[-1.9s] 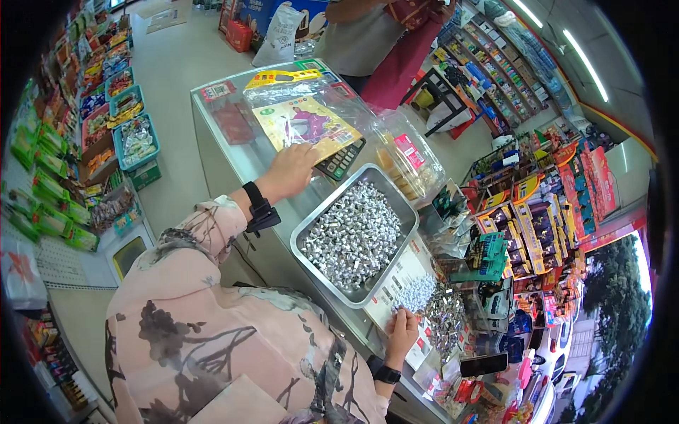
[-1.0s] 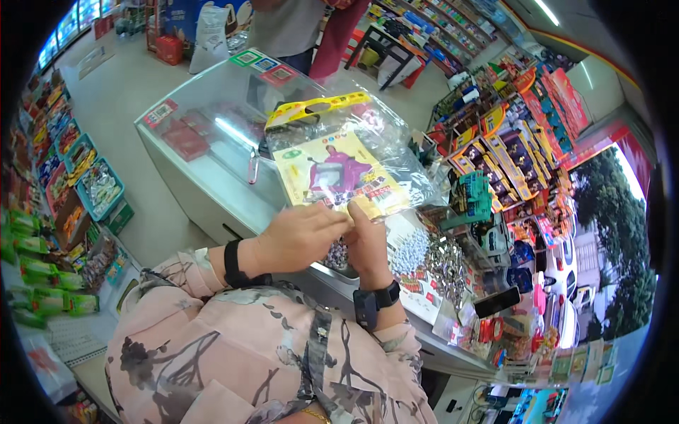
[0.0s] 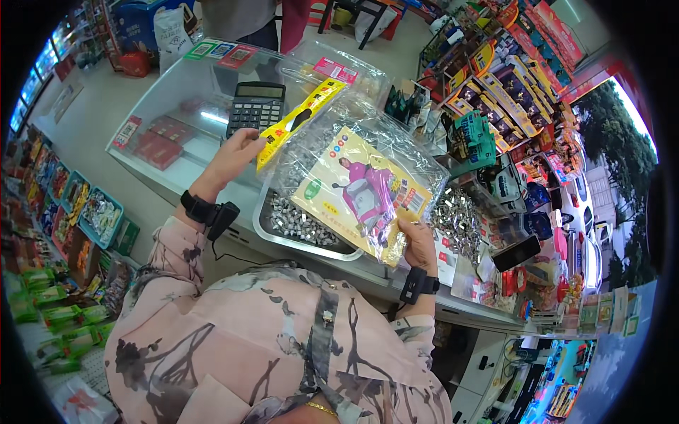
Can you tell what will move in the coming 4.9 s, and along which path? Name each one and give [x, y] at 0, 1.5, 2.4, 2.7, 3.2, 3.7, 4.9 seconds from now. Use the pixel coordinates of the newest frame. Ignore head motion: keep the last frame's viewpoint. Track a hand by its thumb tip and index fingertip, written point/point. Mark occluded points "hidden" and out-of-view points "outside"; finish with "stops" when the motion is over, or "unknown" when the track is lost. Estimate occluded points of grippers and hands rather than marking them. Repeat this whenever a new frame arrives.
clear plastic raincoat bag with yellow header and card: [352, 178] [356, 169] [411, 162] [418, 170] [418, 192] [338, 187] [199, 178]
left hand: [261, 140]/[259, 134] [278, 158]/[283, 139] [340, 204]/[362, 182] [372, 243]/[393, 224] [346, 192]/[369, 161] [303, 155]/[314, 125] [171, 199]/[156, 168]
right hand: [401, 222]/[399, 209] [407, 225]/[409, 213] [411, 214]/[414, 200] [412, 208]/[415, 190] [422, 220]/[428, 202] [358, 220]/[354, 202] [221, 203]/[218, 192]

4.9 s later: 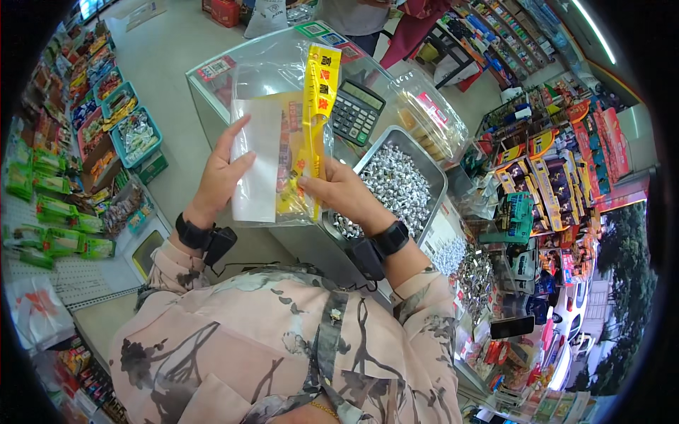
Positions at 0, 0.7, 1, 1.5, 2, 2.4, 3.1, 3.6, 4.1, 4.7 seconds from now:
clear plastic raincoat bag with yellow header and card: [284, 146] [256, 138] [255, 133] [262, 131] [280, 148] [280, 144] [319, 141] stops
black desktop calculator: [354, 112] [354, 112] [352, 113] [347, 112] [285, 97] [272, 108] [267, 110] [268, 106] [311, 109] [311, 109]
small pink utility knife: [312, 139] [312, 139] [312, 139] [312, 139] hidden hidden [322, 148] [321, 145] [322, 137] [346, 126]
left hand: [252, 153]/[247, 116] [232, 149]/[233, 122] [232, 145]/[233, 119] [238, 141]/[240, 116] [265, 136]/[255, 104] [249, 144]/[237, 110] [231, 151]/[225, 120] [232, 147]/[227, 119] [236, 151]/[231, 123] [243, 145]/[241, 115]
right hand: [303, 180]/[298, 169] [384, 111]/[391, 108] [378, 107]/[389, 105] [385, 105]/[383, 114] [332, 95]/[329, 102] [312, 111]/[309, 116] [314, 141]/[322, 143] [319, 144]/[323, 139] [324, 149]/[327, 140] [344, 137]/[350, 136]

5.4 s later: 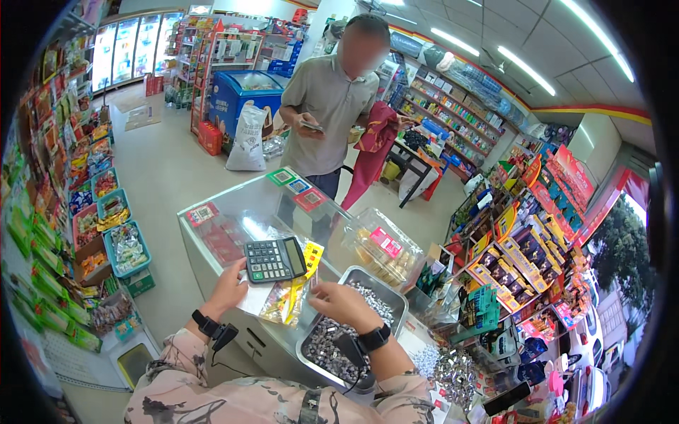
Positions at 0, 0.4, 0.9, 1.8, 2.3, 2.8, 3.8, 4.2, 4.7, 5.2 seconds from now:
left hand: [245, 283]/[246, 258] [251, 284]/[252, 261] [261, 276]/[269, 258] [395, 386]/[421, 393] [406, 402]/[415, 411] [428, 395]/[436, 390] [430, 388]/[422, 384] [430, 374]/[424, 377] [425, 377]/[422, 380] [421, 376]/[421, 377]
right hand: [315, 302]/[318, 293] [336, 333]/[336, 324] [384, 352]/[381, 348] [394, 373]/[391, 368] [430, 411]/[429, 407] [439, 388]/[441, 383] [436, 385]/[437, 383] [427, 386]/[428, 382] stops

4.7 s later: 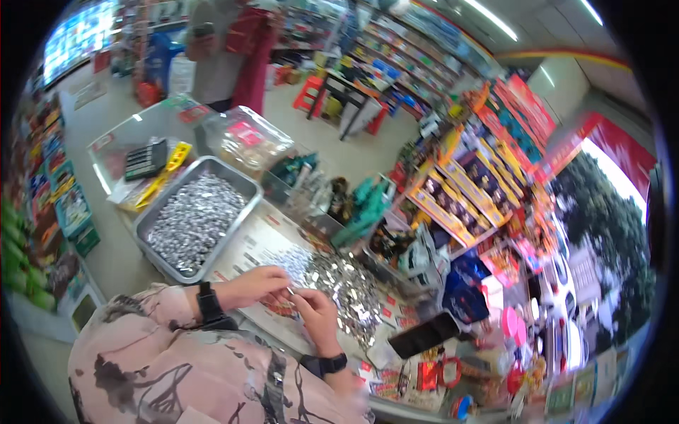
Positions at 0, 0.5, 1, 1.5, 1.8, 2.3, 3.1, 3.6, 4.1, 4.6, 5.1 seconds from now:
left hand: [289, 285]/[290, 290] [288, 283]/[290, 286] [293, 296]/[289, 288] [278, 279]/[281, 280] [262, 260]/[264, 267] [281, 302]/[276, 297] [276, 304]/[276, 300] [284, 294]/[281, 292] [300, 282]/[301, 287] [299, 277]/[299, 282] [302, 288]/[299, 282]
right hand: [296, 299]/[296, 293] [295, 298]/[296, 294] [293, 297]/[292, 292] [302, 300]/[304, 293] [308, 297]/[313, 295] [306, 298]/[311, 295] [298, 300]/[303, 296] [299, 294]/[303, 290] [308, 296]/[306, 293] [309, 292]/[308, 288] [300, 293]/[301, 288]

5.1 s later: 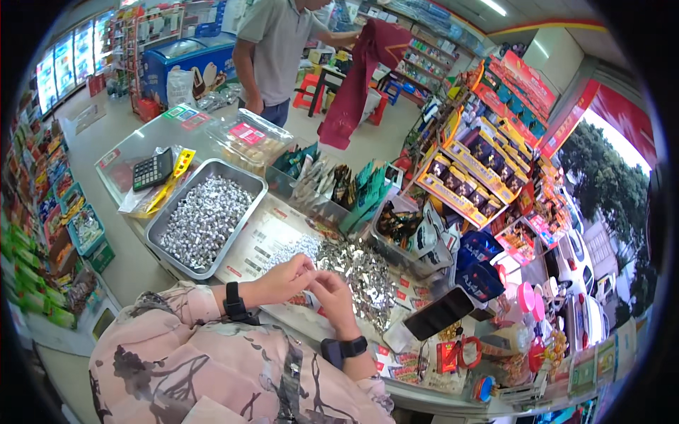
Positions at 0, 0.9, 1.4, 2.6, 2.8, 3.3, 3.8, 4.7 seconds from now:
left hand: [312, 276]/[310, 271] [286, 238]/[293, 242] [301, 275]/[298, 273] [309, 271]/[309, 270] [312, 275]/[312, 275] [309, 270]/[313, 271] [304, 268]/[305, 269] [312, 274]/[310, 273]
right hand: [312, 281]/[312, 277] [328, 275]/[330, 267] [304, 285]/[308, 281] [315, 282]/[314, 278] [317, 283]/[316, 280] [320, 280]/[317, 277] [311, 278]/[311, 276] [309, 282]/[311, 278]

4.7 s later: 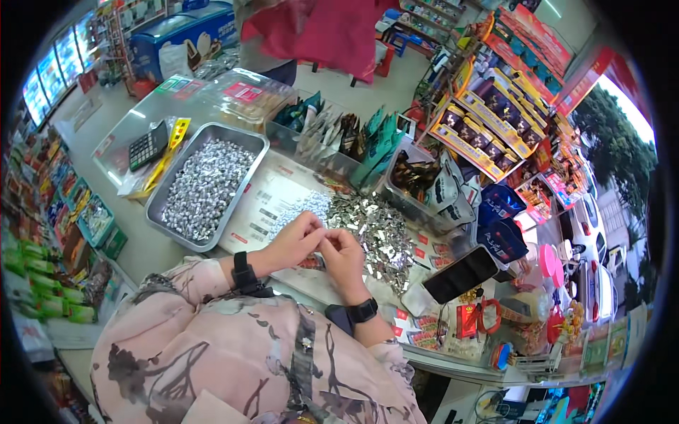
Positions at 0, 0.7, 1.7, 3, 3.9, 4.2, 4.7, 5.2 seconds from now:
left hand: [323, 232]/[321, 230] [301, 207]/[304, 210] [317, 236]/[316, 229] [326, 224]/[330, 227] [329, 224]/[330, 228] [332, 221]/[333, 224] [337, 224]/[337, 225] [339, 230]/[336, 224]
right hand: [320, 240]/[323, 236] [321, 243]/[326, 237] [329, 239]/[329, 233] [337, 238]/[336, 235] [337, 242]/[336, 239] [341, 237]/[340, 235] stops

